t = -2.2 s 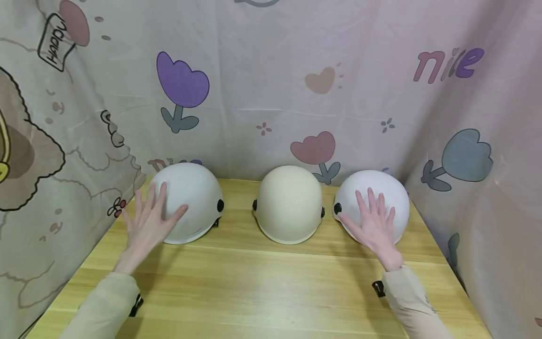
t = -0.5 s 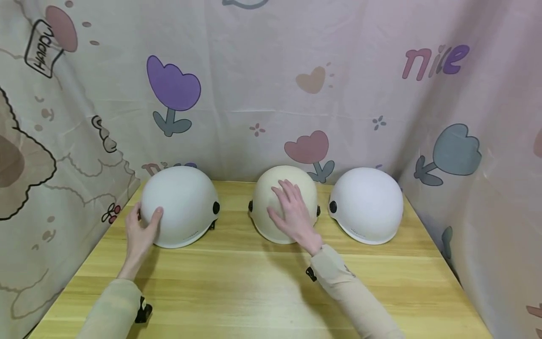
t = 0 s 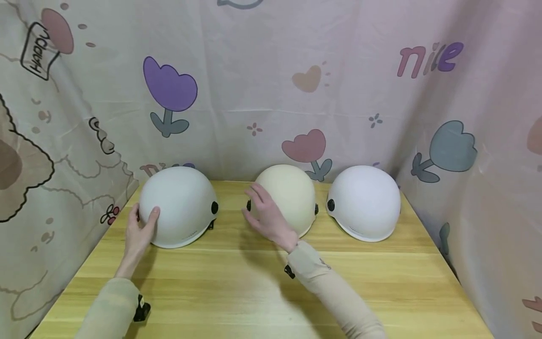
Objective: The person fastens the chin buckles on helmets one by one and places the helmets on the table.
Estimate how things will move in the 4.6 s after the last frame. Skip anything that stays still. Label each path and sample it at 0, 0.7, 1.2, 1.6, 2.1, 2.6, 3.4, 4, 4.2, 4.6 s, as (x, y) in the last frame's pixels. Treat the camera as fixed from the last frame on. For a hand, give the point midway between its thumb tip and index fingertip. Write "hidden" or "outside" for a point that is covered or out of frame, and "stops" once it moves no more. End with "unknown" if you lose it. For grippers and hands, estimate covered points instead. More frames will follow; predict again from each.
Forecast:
white helmet with black chin strap: (178, 206) (178, 206) (178, 206) (176, 207) (178, 207) (182, 210) (190, 215) stops
left hand: (135, 207) (133, 207) (133, 208) (129, 208) (137, 204) (141, 209) (152, 213) (151, 208) (153, 205) (155, 204)
right hand: (238, 201) (211, 202) (196, 199) (191, 199) (190, 199) (193, 202) (200, 205) (198, 203) (201, 200) (204, 199)

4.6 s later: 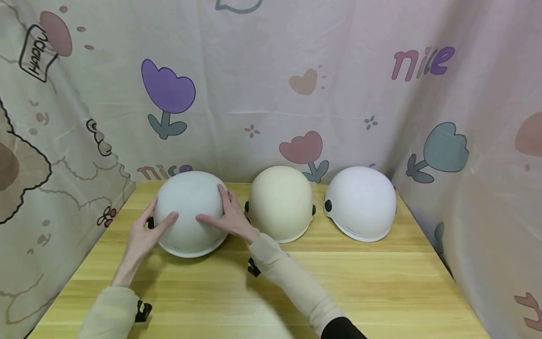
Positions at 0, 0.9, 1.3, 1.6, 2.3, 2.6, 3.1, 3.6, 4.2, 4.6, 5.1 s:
white helmet with black chin strap: (191, 213) (196, 205) (196, 202) (197, 198) (199, 201) (194, 209) (195, 206) (200, 210) stops
left hand: (153, 205) (159, 194) (157, 189) (158, 183) (163, 179) (173, 177) (181, 181) (184, 188) (178, 195) (171, 207) (168, 213)
right hand: (202, 200) (214, 190) (216, 191) (214, 187) (208, 185) (206, 191) (207, 191) (206, 190) (213, 187) (218, 188) (222, 195)

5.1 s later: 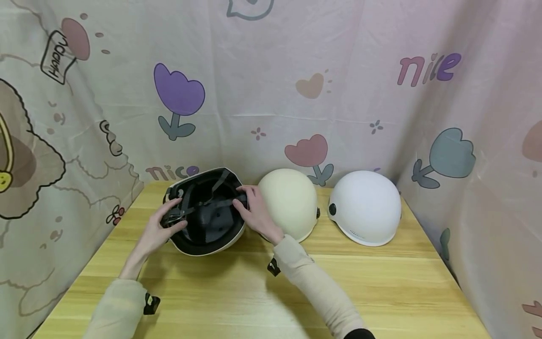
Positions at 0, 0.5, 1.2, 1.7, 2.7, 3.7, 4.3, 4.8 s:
left hand: (175, 212) (172, 210) stops
right hand: (229, 195) (232, 204) (236, 210) (239, 214) (232, 206) (222, 208) (224, 214) (224, 214)

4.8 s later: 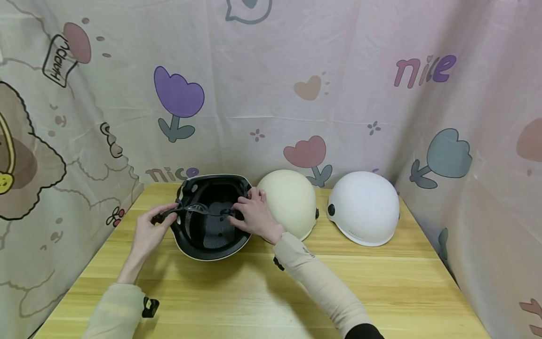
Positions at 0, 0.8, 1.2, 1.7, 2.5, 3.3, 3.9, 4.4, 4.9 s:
left hand: (168, 210) (173, 207) (178, 206) (182, 206) (188, 209) (188, 211) (188, 212) (190, 217) (192, 219)
right hand: (224, 215) (227, 207) (228, 212) (220, 214) (225, 203) (219, 212) (215, 215) (214, 218) (215, 213)

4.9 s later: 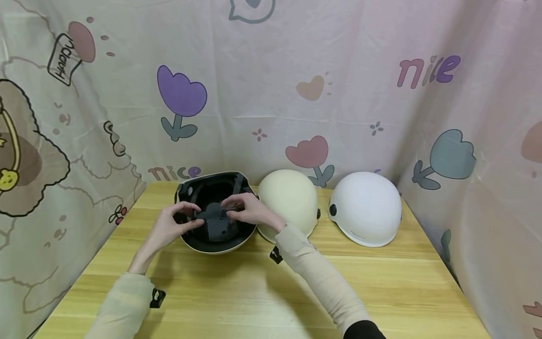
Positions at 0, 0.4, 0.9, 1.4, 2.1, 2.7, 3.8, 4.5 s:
left hand: (193, 217) (195, 217) (197, 218) (197, 218) (189, 217) (189, 218) (173, 211) (172, 208)
right hand: (217, 212) (217, 216) (208, 220) (210, 225) (214, 214) (218, 214) (217, 213) (216, 209)

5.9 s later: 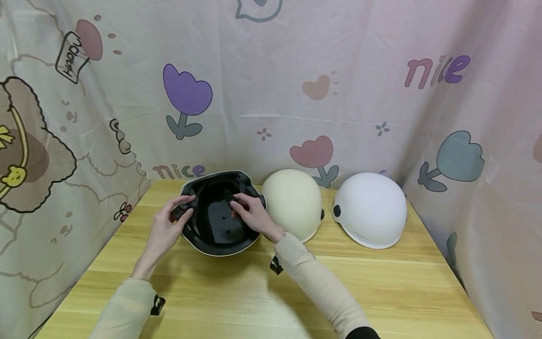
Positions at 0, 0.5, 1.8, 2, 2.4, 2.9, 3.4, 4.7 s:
left hand: (183, 205) (179, 205) (195, 210) (195, 206) (196, 211) (195, 211) (195, 211) (200, 214)

